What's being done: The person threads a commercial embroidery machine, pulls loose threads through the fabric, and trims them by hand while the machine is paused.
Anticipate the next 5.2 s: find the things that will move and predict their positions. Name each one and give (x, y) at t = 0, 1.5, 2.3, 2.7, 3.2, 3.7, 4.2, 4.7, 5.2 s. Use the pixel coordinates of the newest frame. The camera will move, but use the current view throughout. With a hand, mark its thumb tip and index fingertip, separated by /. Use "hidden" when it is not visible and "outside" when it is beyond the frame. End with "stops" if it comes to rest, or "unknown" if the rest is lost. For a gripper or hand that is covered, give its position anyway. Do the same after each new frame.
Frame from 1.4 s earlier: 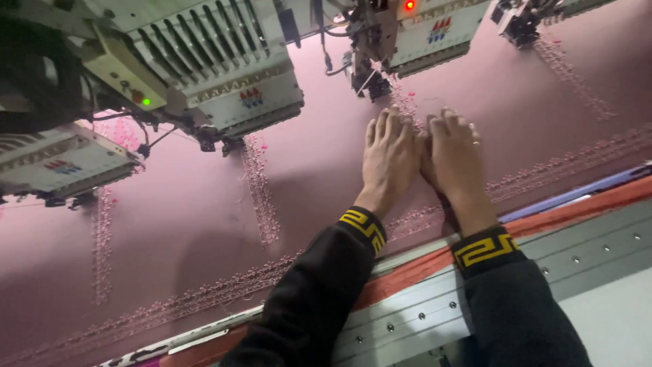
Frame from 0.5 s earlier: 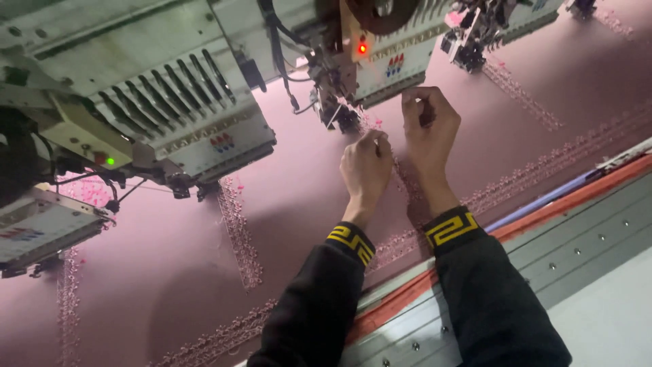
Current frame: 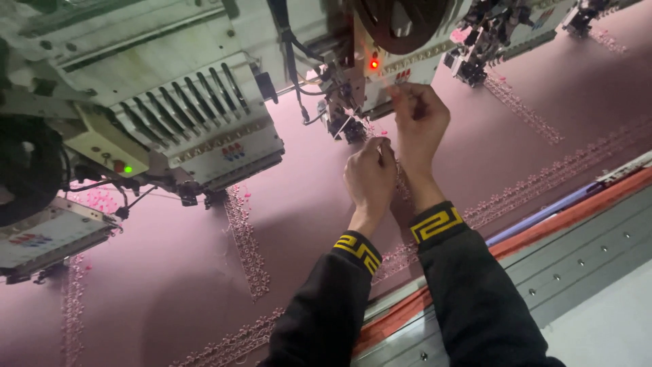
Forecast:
thin pink embroidery thread: (387, 117) (400, 122) (408, 103) (402, 109) (398, 105) (397, 105) (393, 102) (390, 75) (393, 74)
left hand: (383, 146)/(386, 144) (406, 114)/(400, 100) (399, 124)/(409, 108) (400, 110)/(400, 108) (390, 105)/(395, 113) (389, 107)/(392, 122) (395, 104)/(401, 115) (394, 92)/(392, 105) (391, 79)/(401, 77)
right hand: (394, 86)/(398, 89) (393, 138)/(400, 139) (417, 106)/(411, 104) (404, 108)/(395, 101) (403, 103)/(404, 100) (401, 103)/(403, 108) (399, 86)/(397, 94) (405, 63)/(401, 68) (405, 63)/(401, 69)

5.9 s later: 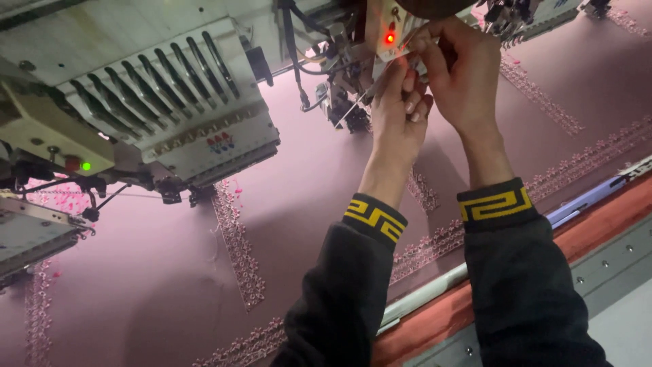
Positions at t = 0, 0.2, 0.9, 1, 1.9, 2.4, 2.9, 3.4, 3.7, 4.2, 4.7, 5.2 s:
thin pink embroidery thread: (406, 50) (407, 50) (411, 45) (412, 45) (410, 46) (408, 48) (405, 53) (394, 118) (398, 121) (393, 100) (397, 92) (392, 95)
left hand: (403, 58)/(402, 74) (403, 59)/(402, 70) (402, 60)/(401, 65) (403, 59)/(402, 66) (400, 56)/(401, 65) (400, 54)/(401, 72) (405, 59)/(401, 75) (404, 128)/(405, 125) (402, 126)/(403, 132) (390, 102)/(396, 116) (388, 98)/(397, 101) (386, 95)/(392, 102)
right hand: (423, 42)/(419, 47) (424, 40)/(419, 42) (430, 30)/(421, 32) (433, 32)/(423, 37) (426, 36)/(426, 37) (420, 38)/(422, 44) (416, 42)/(415, 48) (403, 110)/(388, 107) (411, 121)/(402, 119) (404, 89)/(406, 97) (410, 75)/(411, 76) (401, 78)/(403, 78)

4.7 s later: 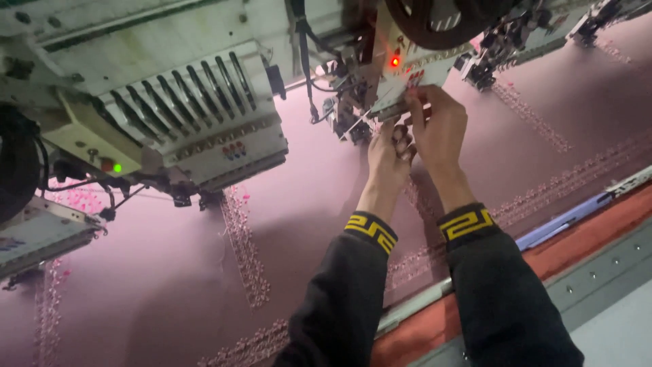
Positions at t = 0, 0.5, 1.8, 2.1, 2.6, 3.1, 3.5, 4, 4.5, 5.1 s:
thin pink embroidery thread: (399, 110) (395, 113) (403, 110) (403, 111) (402, 115) (398, 115) (401, 120) (390, 135) (387, 131) (395, 136)
left hand: (390, 115)/(398, 118) (389, 113)/(394, 119) (402, 112)/(400, 118) (403, 117)/(402, 122) (401, 114)/(402, 122) (397, 115)/(392, 121) (399, 125)/(402, 132) (392, 146)/(388, 143) (385, 134)/(391, 140) (382, 129)/(395, 140)
right hand: (413, 95)/(413, 96) (403, 98)/(406, 98) (408, 104)/(408, 105) (408, 104)/(408, 107) (408, 109)/(409, 109) (406, 106)/(407, 109) (412, 106)/(408, 105) (404, 143)/(390, 134) (404, 135)/(393, 126) (404, 134)/(401, 139)

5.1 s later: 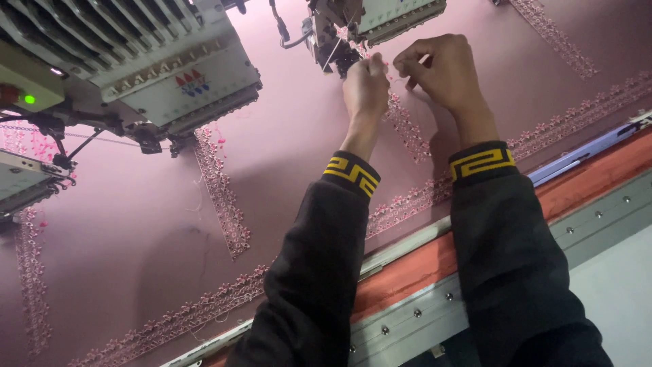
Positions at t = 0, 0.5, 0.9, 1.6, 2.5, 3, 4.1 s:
left hand: (373, 55)/(389, 70) (373, 77)/(386, 64) (389, 66)/(387, 66) (369, 66)/(383, 75) (376, 66)/(388, 71) stops
right hand: (398, 59)/(394, 66) (405, 62)/(402, 70) (403, 66)/(401, 71) (398, 58)/(395, 65) (394, 48)/(390, 52) stops

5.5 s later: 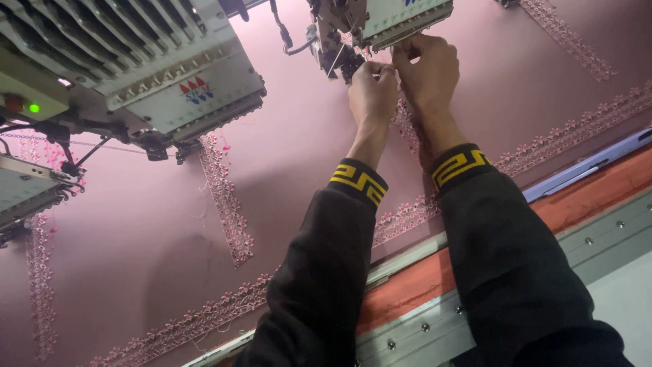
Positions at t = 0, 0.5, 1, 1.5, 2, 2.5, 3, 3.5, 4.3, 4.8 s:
left hand: (385, 70)/(393, 72) (385, 70)/(393, 74) (386, 70)/(394, 74) (387, 68)/(394, 73) (387, 70)/(394, 71) (387, 68)/(392, 63) (385, 77)/(386, 48) (385, 77)/(384, 52) (389, 81)/(395, 48) (383, 75)/(391, 44)
right hand: (398, 50)/(400, 61) (399, 48)/(401, 63) (395, 45)/(399, 60) (398, 48)/(400, 59) (397, 51)/(394, 54) (395, 51)/(393, 58) (395, 54)/(406, 66) (399, 56)/(396, 59) (394, 52)/(399, 63) (413, 58)/(392, 44)

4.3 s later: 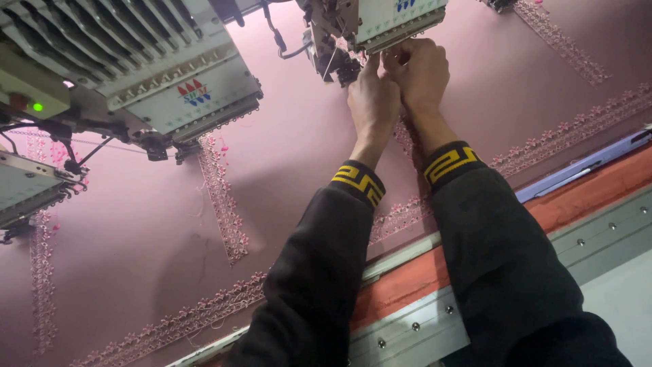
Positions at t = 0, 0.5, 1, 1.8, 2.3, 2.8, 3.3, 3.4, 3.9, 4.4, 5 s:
thin pink embroidery thread: (380, 57) (381, 62) (387, 59) (379, 63) (384, 69) (381, 73) (382, 77) (380, 73) (375, 62) (381, 75) (404, 92)
left hand: (381, 83)/(388, 51) (376, 77)/(384, 48) (370, 80)/(378, 49) (373, 87)/(394, 59) (372, 79)/(390, 92) (370, 73)/(378, 71) (369, 82)/(382, 81) (365, 75)/(377, 82) (362, 72)/(372, 71) (370, 72)/(380, 72) (400, 109)/(406, 109)
right hand: (388, 55)/(392, 67) (404, 60)/(384, 47) (404, 65)/(399, 71) (391, 76)/(374, 64) (385, 69)/(394, 87) (388, 84)/(399, 91) (388, 83)/(385, 92) (385, 71)/(379, 74) (376, 69)/(386, 71) (387, 88)/(379, 101) (410, 71)/(401, 67)

